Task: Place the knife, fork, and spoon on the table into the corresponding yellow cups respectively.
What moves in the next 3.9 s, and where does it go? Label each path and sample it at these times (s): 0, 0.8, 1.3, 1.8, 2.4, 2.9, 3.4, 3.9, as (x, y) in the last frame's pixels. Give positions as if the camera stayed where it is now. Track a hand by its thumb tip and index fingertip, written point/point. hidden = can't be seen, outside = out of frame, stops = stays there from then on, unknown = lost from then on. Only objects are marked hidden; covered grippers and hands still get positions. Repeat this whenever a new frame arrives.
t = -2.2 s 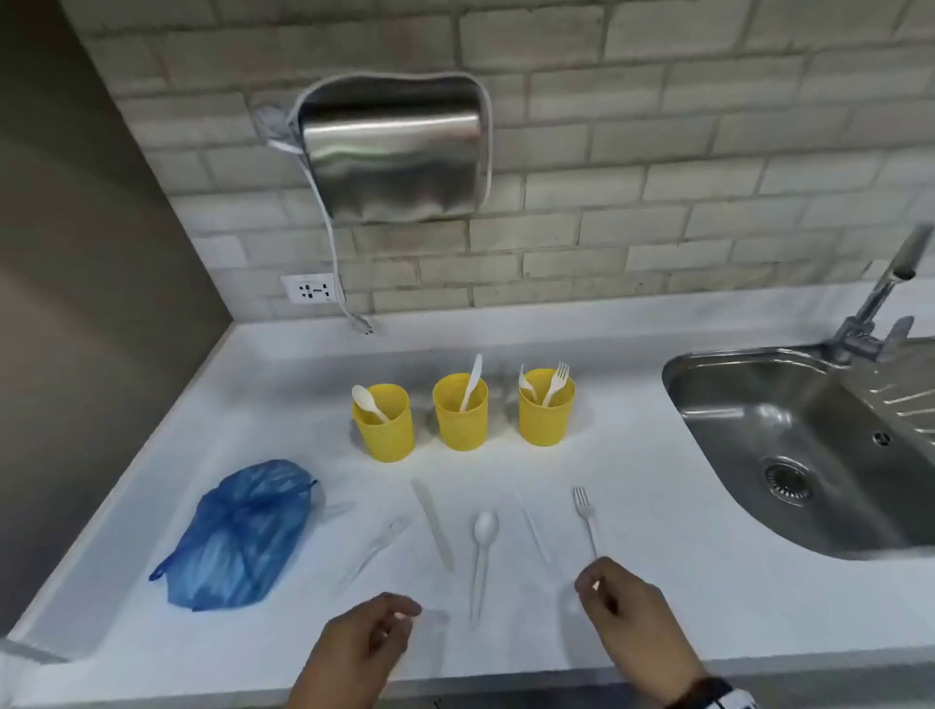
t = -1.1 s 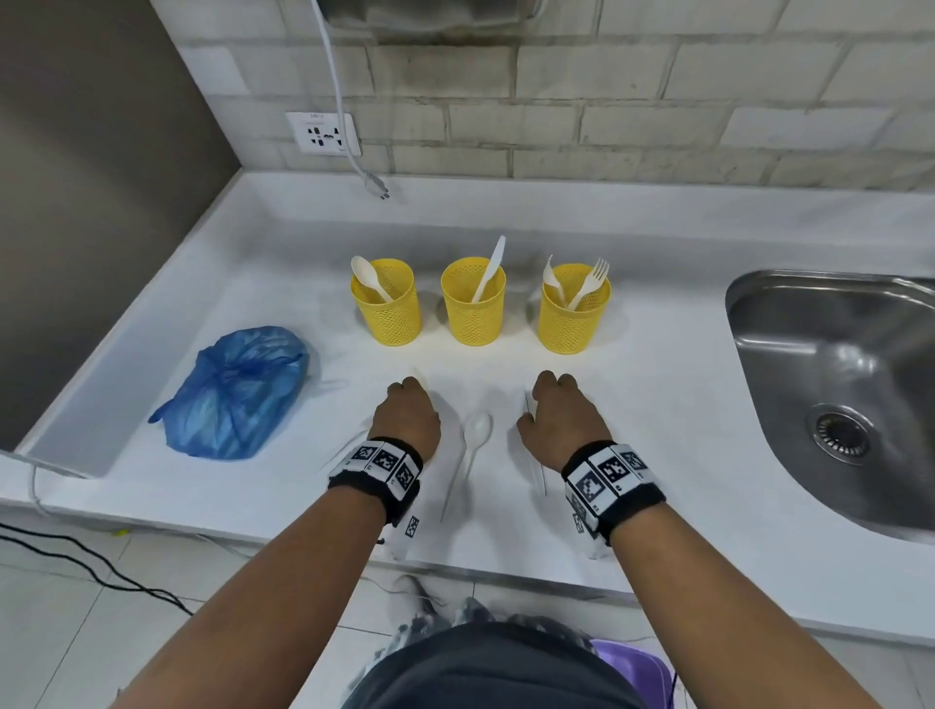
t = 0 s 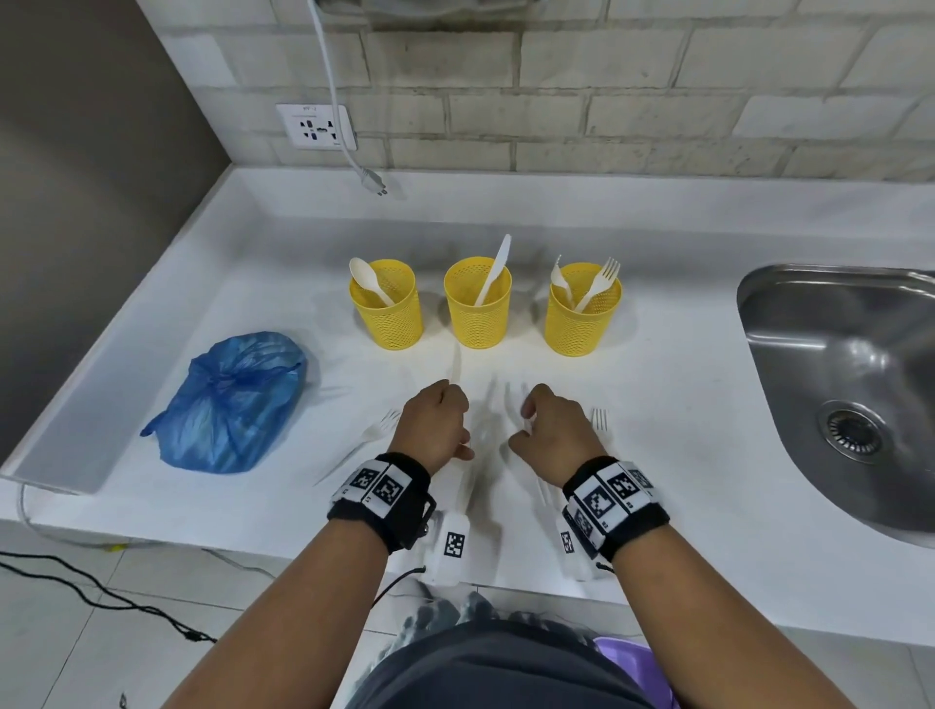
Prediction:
white plastic knife: (454, 374) (485, 386) (465, 388) (376, 405) (404, 382) (465, 374) (476, 382) (457, 367)
white plastic knife: (513, 409) (493, 410) (467, 387) (383, 408) (404, 381) (467, 373) (478, 380) (459, 365)
white plastic fork: (358, 446) (358, 446) (358, 446) (387, 423) (434, 430) (518, 453) (533, 432) (516, 437)
white plastic fork: (600, 427) (600, 427) (602, 428) (603, 429) (541, 410) (531, 455) (541, 436) (523, 445)
left hand: (453, 397)/(463, 410) (487, 384)/(513, 398) (487, 409)/(467, 424) (358, 430)/(353, 424) (447, 421)/(422, 431) (522, 405)/(510, 421) (526, 413)/(497, 425) (510, 390)/(482, 415)
right hand: (518, 435)/(526, 417) (500, 415)/(493, 401) (577, 421)/(566, 398) (603, 464)/(607, 432) (557, 433)/(548, 408) (519, 412)/(485, 416) (528, 423)/(542, 430) (508, 412)/(497, 438)

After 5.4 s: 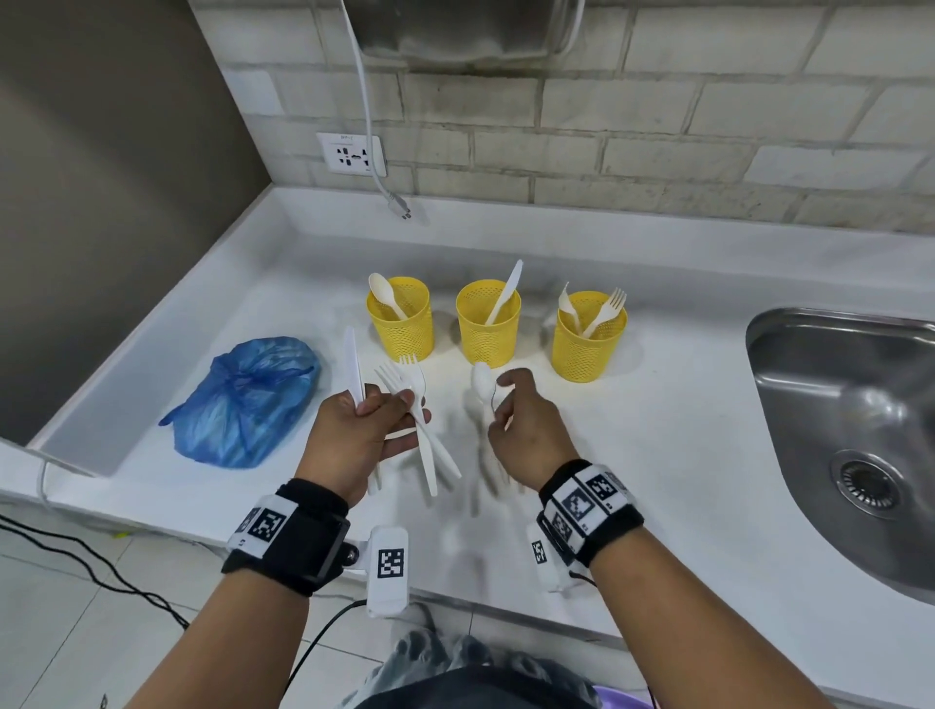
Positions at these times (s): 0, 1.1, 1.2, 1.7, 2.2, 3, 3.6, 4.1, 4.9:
white plastic knife: (356, 383) (300, 308) (302, 305) (308, 285) (315, 283) (346, 288) (360, 289) (420, 292) (492, 298)
white plastic knife: (358, 383) (302, 308) (304, 305) (310, 285) (318, 283) (349, 288) (363, 289) (422, 292) (496, 298)
white plastic fork: (419, 422) (363, 361) (363, 360) (365, 341) (375, 325) (394, 324) (436, 289) (461, 266) (544, 249)
white plastic fork: (422, 427) (355, 354) (355, 353) (361, 335) (376, 324) (396, 323) (437, 288) (462, 265) (546, 249)
white plastic spoon: (486, 409) (388, 294) (378, 291) hidden hidden (388, 298) stops
left hand: (409, 396)/(373, 421) (342, 326)/(293, 337) (343, 323)/(294, 334) (346, 303)/(301, 312) (357, 303)/(310, 316) (373, 307)/(336, 334) (376, 296)/(351, 320) (416, 292)/(419, 317) (492, 306)/(504, 298)
right hand: (501, 426)/(498, 387) (385, 287)/(386, 296) (387, 287)/(382, 295) (388, 306)/(377, 302) (362, 331)/(352, 328) (381, 322)/(365, 347) (392, 284)/(391, 298) (424, 260)/(420, 279) (535, 251)/(527, 256)

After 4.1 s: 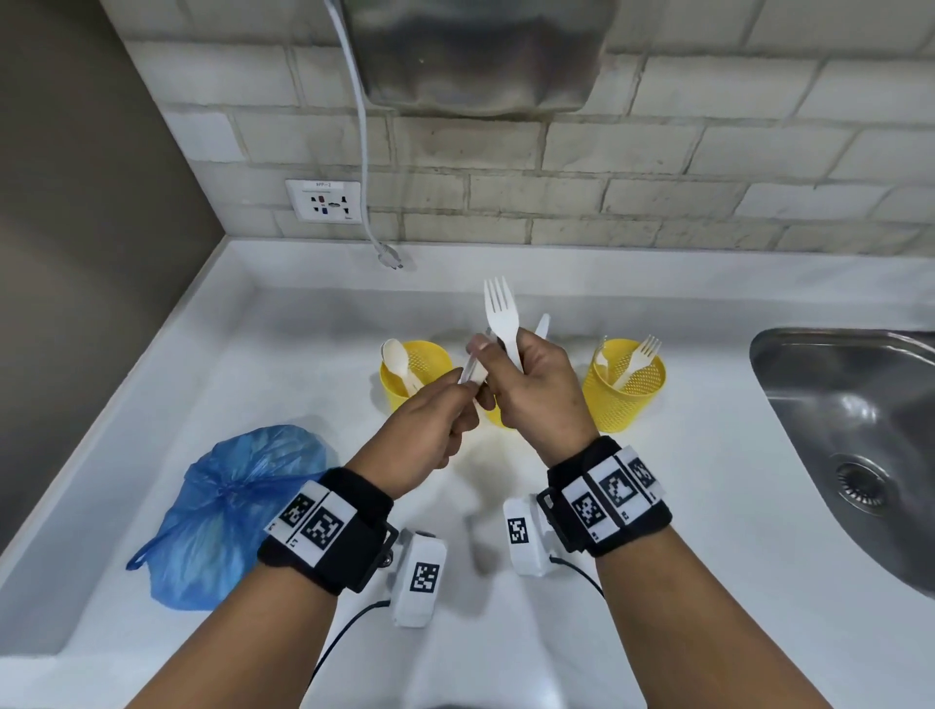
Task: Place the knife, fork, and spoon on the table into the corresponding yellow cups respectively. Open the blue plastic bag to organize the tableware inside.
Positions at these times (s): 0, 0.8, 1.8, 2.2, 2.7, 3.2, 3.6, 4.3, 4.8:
white plastic knife: (467, 371) (542, 367) (525, 336) (521, 347) stops
white plastic knife: (470, 371) (546, 367) (528, 336) (531, 352) stops
white plastic fork: (508, 336) (590, 309) (634, 334) (609, 352) stops
white plastic fork: (511, 336) (595, 308) (640, 334) (643, 373) stops
blue plastic bag: (226, 512) (226, 512) (226, 512) (226, 512) (226, 512) (226, 512) (226, 512) (259, 504) (340, 518)
left hand: (472, 376)/(484, 409) (552, 380)/(568, 372) (533, 347)/(534, 355) (541, 376)/(535, 351) (539, 394)/(538, 387) (504, 407)/(497, 408) (305, 514)/(288, 520) (227, 527)/(207, 495) (320, 543)/(306, 514)
right hand: (480, 340)/(479, 363) (600, 319)/(585, 322) (639, 333)/(646, 339) (682, 366)/(673, 343) (635, 396)/(629, 398) (606, 390)/(615, 394) (437, 457)/(470, 475) (257, 521)/(285, 456) (350, 541)/(371, 470)

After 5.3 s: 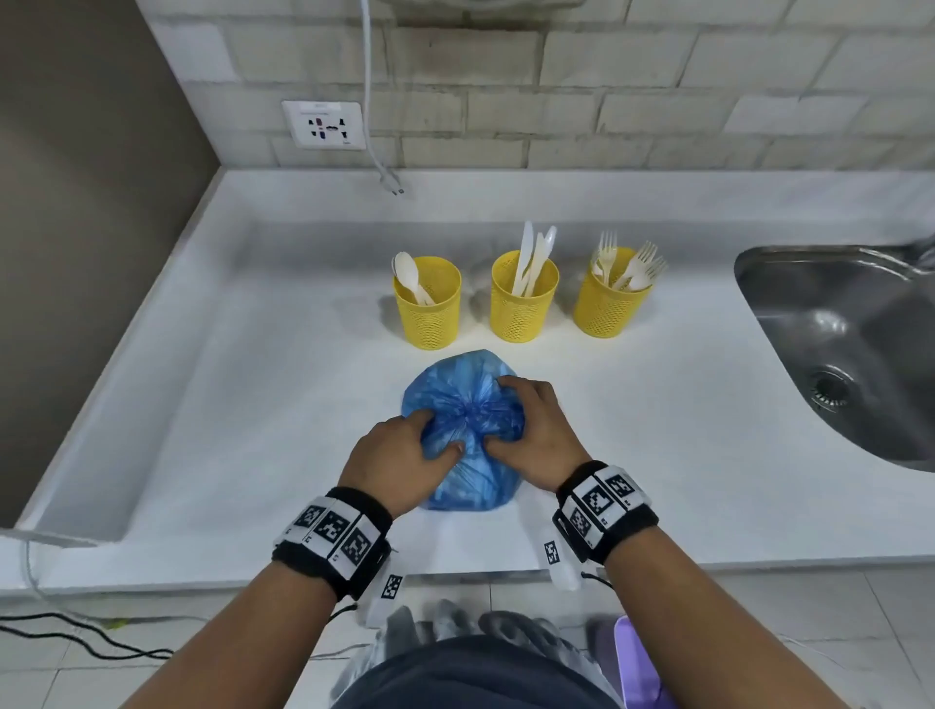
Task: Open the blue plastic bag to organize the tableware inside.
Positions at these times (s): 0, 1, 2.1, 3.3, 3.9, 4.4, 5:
blue plastic bag: (466, 428) (558, 425) (564, 433) (593, 418) (628, 412) (599, 394) (580, 414)
left hand: (460, 440)/(438, 415) (526, 418)/(540, 384) (527, 382)/(524, 360) (480, 271)/(498, 276) (563, 266)/(549, 289) (491, 288)/(483, 303) (520, 306)/(474, 318)
right hand: (491, 444)/(498, 383) (565, 442)/(563, 432) (583, 417)/(583, 398) (671, 464)/(720, 491) (717, 340)/(772, 384) (690, 309)/(689, 303) (590, 349)/(598, 357)

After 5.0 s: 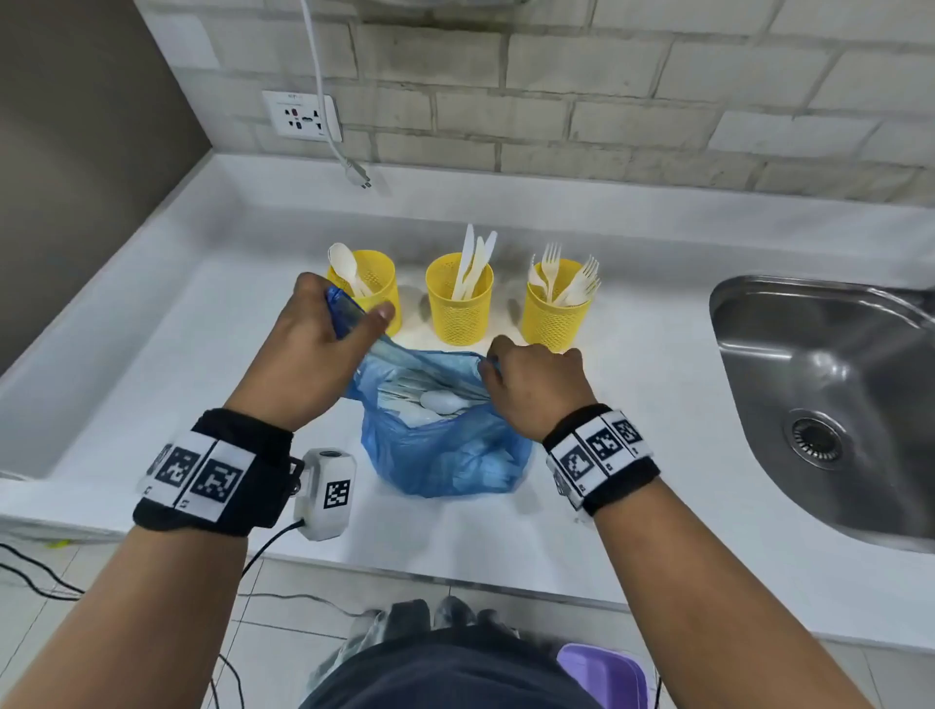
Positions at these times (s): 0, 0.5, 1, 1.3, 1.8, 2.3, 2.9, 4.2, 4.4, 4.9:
blue plastic bag: (441, 421) (450, 413) (449, 414) (449, 429) (453, 435) (455, 434) (459, 432) stops
left hand: (384, 304)/(342, 311) (335, 358)/(319, 354) (355, 374)/(345, 348) (380, 376)/(354, 378) (408, 386)/(371, 375) (384, 374)/(401, 384) (402, 371)/(395, 383) (367, 435)/(375, 391) (371, 420)/(381, 408) (387, 375)/(390, 372)
right hand: (486, 358)/(501, 368) (558, 365)/(536, 358) (561, 369)/(558, 362) (543, 391)/(567, 390) (531, 403)/(553, 373) (517, 402)/(533, 428) (519, 380)/(528, 402) (550, 429)/(549, 402) (547, 422)/(561, 427) (529, 388)/(526, 393)

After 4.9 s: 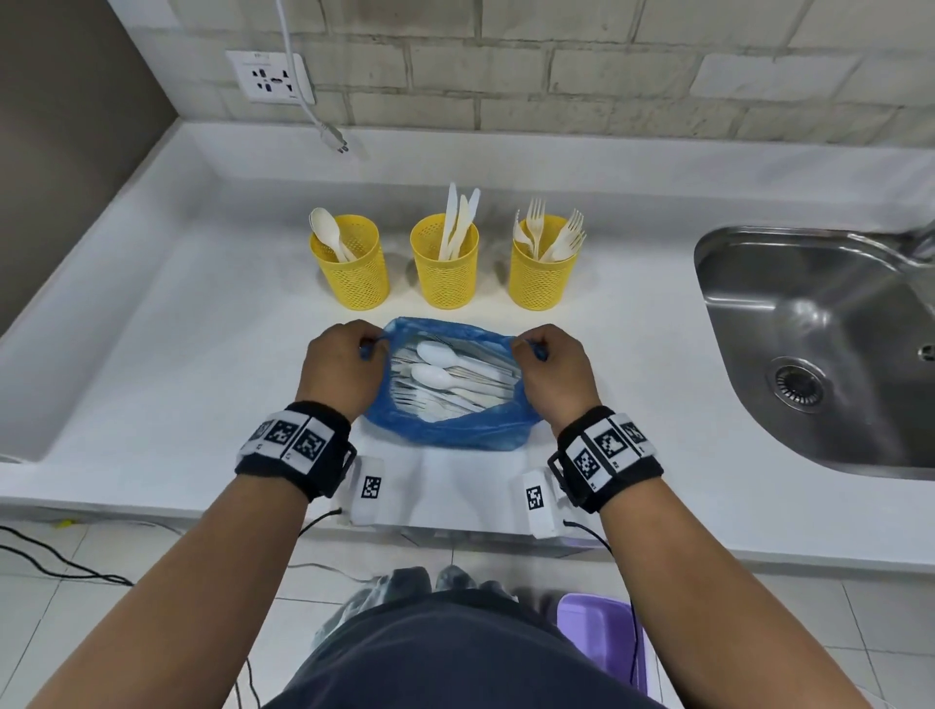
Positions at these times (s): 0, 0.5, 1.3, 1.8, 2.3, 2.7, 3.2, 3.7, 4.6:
left hand: (377, 337)/(380, 335) (384, 317)/(396, 326) (387, 319)/(404, 333) (412, 370)/(386, 350) (397, 387)/(399, 367) (377, 396)/(396, 364) (394, 354)/(406, 367) (389, 351)/(402, 366) (368, 343)/(376, 348)
right hand: (518, 343)/(516, 348) (525, 340)/(535, 353) (543, 354)/(543, 359) (534, 356)/(552, 361) (505, 404)/(520, 399) (538, 408)/(529, 384) (520, 372)/(505, 378) (540, 378)/(527, 394) (525, 406)/(531, 413)

